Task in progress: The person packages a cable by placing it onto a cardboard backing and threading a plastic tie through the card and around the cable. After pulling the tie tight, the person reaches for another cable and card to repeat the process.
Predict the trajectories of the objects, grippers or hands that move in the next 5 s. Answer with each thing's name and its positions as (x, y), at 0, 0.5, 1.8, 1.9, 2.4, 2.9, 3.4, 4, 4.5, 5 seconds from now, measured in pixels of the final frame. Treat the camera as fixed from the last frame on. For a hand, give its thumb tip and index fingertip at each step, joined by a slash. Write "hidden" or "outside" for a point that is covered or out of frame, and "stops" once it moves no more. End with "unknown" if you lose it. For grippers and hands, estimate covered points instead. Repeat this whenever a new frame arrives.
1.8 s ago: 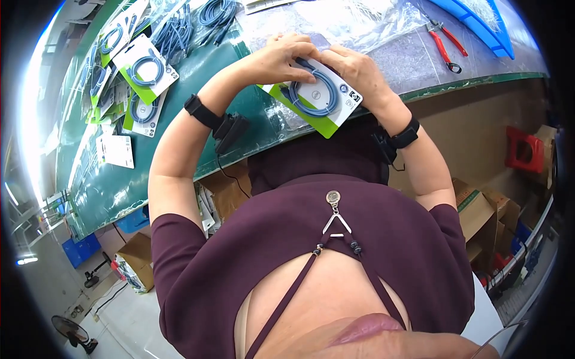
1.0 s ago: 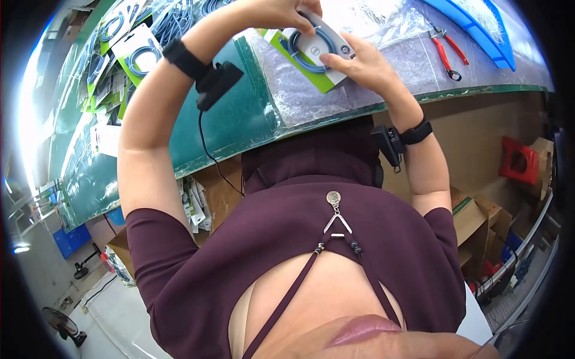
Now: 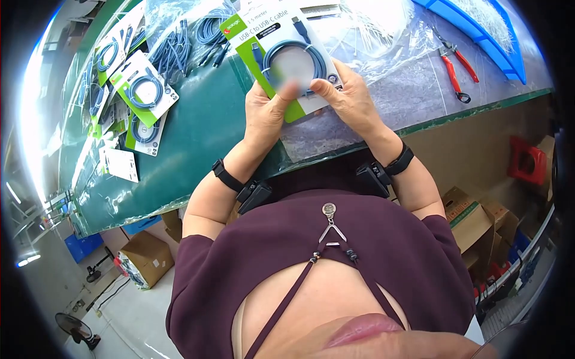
green and white card with blue cable attached: (283, 57) (238, 60) (240, 58) (240, 57) (251, 47) (258, 45) (259, 48) (339, 150) (342, 167) (335, 179)
white plastic tie: hidden (336, 45) (264, 78) (262, 77) (277, 82) (290, 86) (302, 90) hidden hidden hidden
left hand: (295, 87)/(286, 71) (256, 87)/(251, 70) (241, 90)/(243, 90) (241, 91)/(243, 90) (240, 81)/(261, 67) (275, 81)/(271, 56) (281, 83)/(275, 56) (297, 118)/(298, 98) (301, 130)/(303, 114) (303, 142)/(305, 127)
right hand: (309, 81)/(309, 66) (349, 37)/(349, 30) (287, 81)/(284, 80) (286, 81)/(283, 80) (290, 78)/(279, 70) (311, 67)/(321, 43) (337, 86)/(326, 89) (321, 116)/(321, 89) (342, 79)/(317, 73) (336, 109)/(315, 91)

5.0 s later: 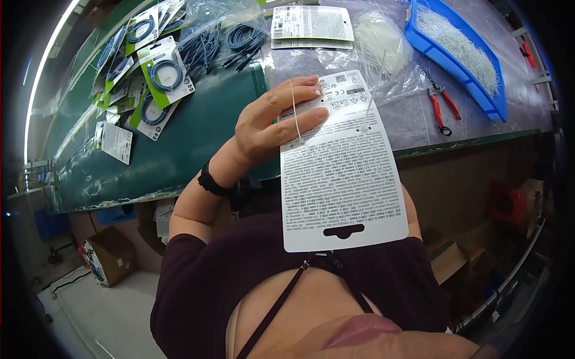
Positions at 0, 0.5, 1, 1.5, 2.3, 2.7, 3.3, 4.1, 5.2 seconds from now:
green and white card with blue cable attached: (341, 162) (343, 166) (342, 163) (281, 42) (279, 41) (289, 44) (294, 57) (303, 63) (257, 63)
white plastic tie: hidden hidden hidden (344, 80) (304, 75) (303, 78) (310, 105) (316, 113) hidden
left hand: (317, 131)/(327, 112) (321, 133)/(330, 115) (317, 124)/(323, 107) (302, 81)/(286, 55) (296, 82)/(285, 64) (298, 87)/(287, 72) (299, 99)/(293, 72) (308, 103)/(304, 74) (264, 87)/(262, 70)
right hand: (341, 118)/(325, 105) (335, 133)/(335, 91) (343, 99)/(318, 90) (357, 83)/(352, 73) (326, 89)/(319, 80) (323, 91)/(316, 84) (337, 85)/(337, 69) (325, 104)/(326, 80) (316, 91)/(309, 83)

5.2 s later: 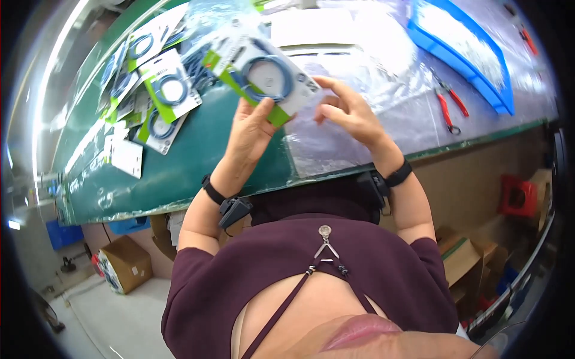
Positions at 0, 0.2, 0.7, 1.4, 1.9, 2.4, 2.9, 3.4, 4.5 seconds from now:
green and white card with blue cable attached: (261, 74) (264, 72) (222, 60) (171, 52) stops
coiled blue cable: (241, 47) (241, 47) (241, 47) (275, 67) (300, 72) (314, 81) (308, 91) (316, 105) (312, 105)
left hand: (269, 99)/(266, 81) (268, 101)/(268, 83) (228, 81)/(229, 76) (261, 107)/(266, 95) (265, 86)/(291, 76) (260, 87)/(287, 80) (286, 85)/(299, 91) (305, 104)/(300, 115) (308, 90)/(303, 107)
right hand: (322, 100)/(314, 92) (312, 90)/(303, 90) (201, 10)/outside (293, 66)/(279, 64) (341, 76)/(315, 68) (351, 85)/(330, 83) (344, 92)/(324, 92) (332, 96)/(325, 87) (331, 96)/(320, 102)

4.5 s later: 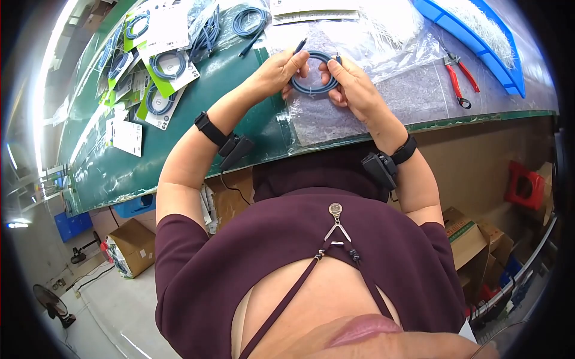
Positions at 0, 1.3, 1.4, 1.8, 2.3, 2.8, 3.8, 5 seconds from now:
coiled blue cable: (314, 72) (349, 25) (359, 24) (335, 29) (357, 60) (357, 20) (306, 56) (312, 53)
green and white backing card: (314, 5) (314, 5) outside (315, 21) (314, 72) (314, 25) (311, 62) (309, 58)
left hand: (307, 54)/(303, 72) (302, 12)/outside (295, 22)/(299, 7) (286, 45)/(301, 27) (285, 75)/(305, 56) (298, 44)/(316, 37) (297, 62)/(303, 57) (308, 68)/(313, 54)
right hand: (332, 59)/(320, 66) (378, 24)/(364, 30) (380, 29)/(364, 32) (356, 30)/(344, 32) (388, 61)/(376, 66) (381, 38)/(363, 33) (361, 56)/(361, 44) (331, 77)/(329, 64)

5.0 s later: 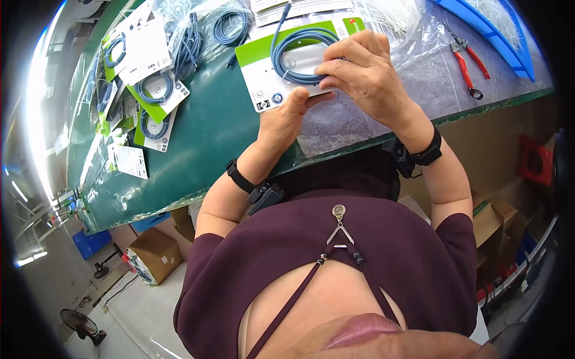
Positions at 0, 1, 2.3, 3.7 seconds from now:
coiled blue cable: (305, 57) (296, 63) (279, 58) (321, 31)
green and white backing card: (303, 63) (304, 67) (299, 65) (356, 31)
left hand: (302, 82)/(306, 61) (302, 84)/(303, 64) (272, 70)/(278, 60) (303, 43)/(326, 27)
right hand: (329, 88)/(326, 74) (326, 94)/(321, 83) (467, 120)/(470, 122) (394, 113)/(399, 115)

